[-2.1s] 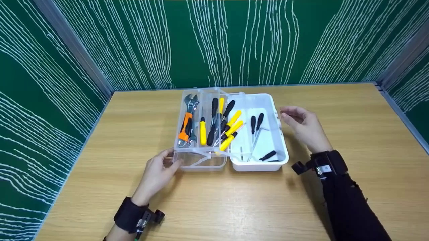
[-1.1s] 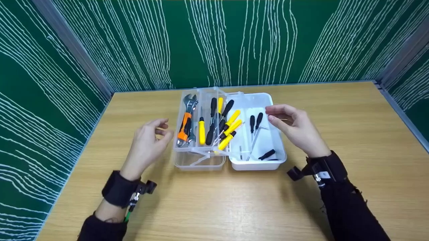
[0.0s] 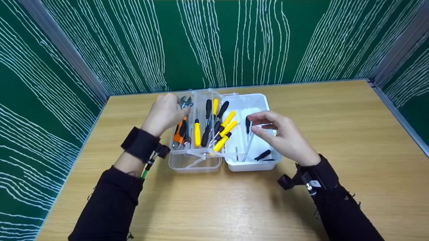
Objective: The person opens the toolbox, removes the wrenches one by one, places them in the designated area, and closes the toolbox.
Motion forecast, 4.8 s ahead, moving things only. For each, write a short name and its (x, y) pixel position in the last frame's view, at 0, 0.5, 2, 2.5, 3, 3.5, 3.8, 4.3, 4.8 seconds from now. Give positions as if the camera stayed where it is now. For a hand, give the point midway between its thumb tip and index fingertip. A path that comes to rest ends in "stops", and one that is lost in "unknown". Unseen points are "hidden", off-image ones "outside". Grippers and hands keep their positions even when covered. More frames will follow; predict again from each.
orange-handled adjustable wrench: (182, 123) (182, 123) (182, 123) (181, 123) (179, 122) (179, 122) (180, 120) (180, 115) (185, 113)
left hand: (195, 109) (198, 105) (196, 108) (195, 110) (194, 109) (193, 107) (193, 106) (191, 102) (195, 99)
right hand: (258, 124) (254, 128) (252, 130) (251, 131) (252, 130) (250, 131) (248, 132) (245, 133) (238, 133)

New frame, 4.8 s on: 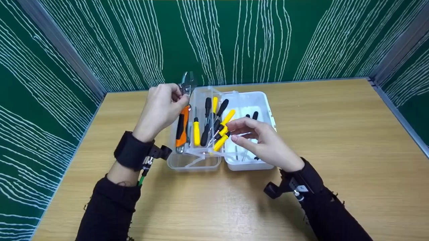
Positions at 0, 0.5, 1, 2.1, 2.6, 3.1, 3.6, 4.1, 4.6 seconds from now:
orange-handled adjustable wrench: (184, 112) (193, 113) (205, 120) (220, 126) (223, 127) (224, 126) (226, 124) (228, 122) (236, 119)
left hand: (194, 98) (200, 100) (211, 106) (224, 110) (228, 114) (229, 114) (230, 114) (220, 112) (209, 111)
right hand: (238, 133) (237, 133) (235, 135) (231, 143) (233, 142) (233, 140) (236, 137) (237, 135) (246, 132)

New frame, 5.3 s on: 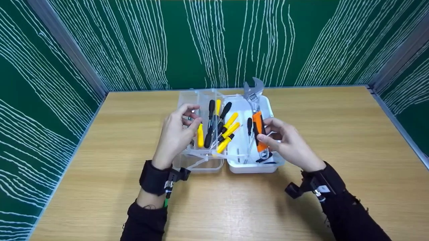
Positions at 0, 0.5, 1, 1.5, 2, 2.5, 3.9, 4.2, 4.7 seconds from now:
orange-handled adjustable wrench: (258, 118) (273, 119) (285, 121) (295, 125) (301, 131) (306, 136) (309, 138) stops
left hand: (209, 113) (208, 114) (208, 114) (207, 114) (206, 114) (205, 114) (194, 112) stops
right hand: (266, 131) (280, 130) (292, 129) (300, 132) (305, 137) (312, 141) (319, 143) (318, 144) (321, 146)

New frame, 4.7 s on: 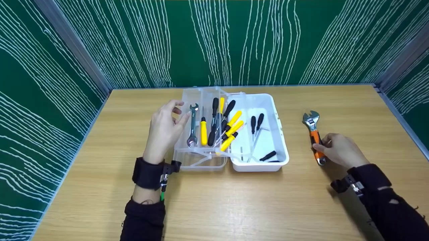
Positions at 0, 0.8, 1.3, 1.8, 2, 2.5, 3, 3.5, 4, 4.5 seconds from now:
right hand: (326, 145) (328, 144) (322, 127) (310, 113) (305, 109) (289, 105) (271, 103) (257, 110) (244, 118) (236, 126)

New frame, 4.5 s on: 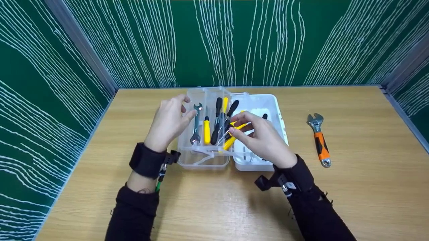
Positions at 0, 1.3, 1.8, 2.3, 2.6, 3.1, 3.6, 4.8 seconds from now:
left hand: (202, 107) (207, 104) (209, 101) (209, 102) (208, 103) (208, 106) (206, 108) (202, 102)

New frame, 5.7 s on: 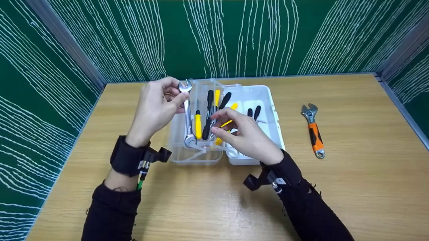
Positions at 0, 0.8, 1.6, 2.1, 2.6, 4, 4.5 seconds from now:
silver double open-ended wrench: (188, 114) (199, 123) (208, 125) (210, 123) (219, 118) (264, 112) (283, 111)
left hand: (195, 93) (203, 103) (210, 105) (211, 103) (209, 104) (205, 111) (203, 112)
right hand: (221, 124) (214, 130) (216, 131) (219, 131) (227, 125) (272, 118) (290, 116)

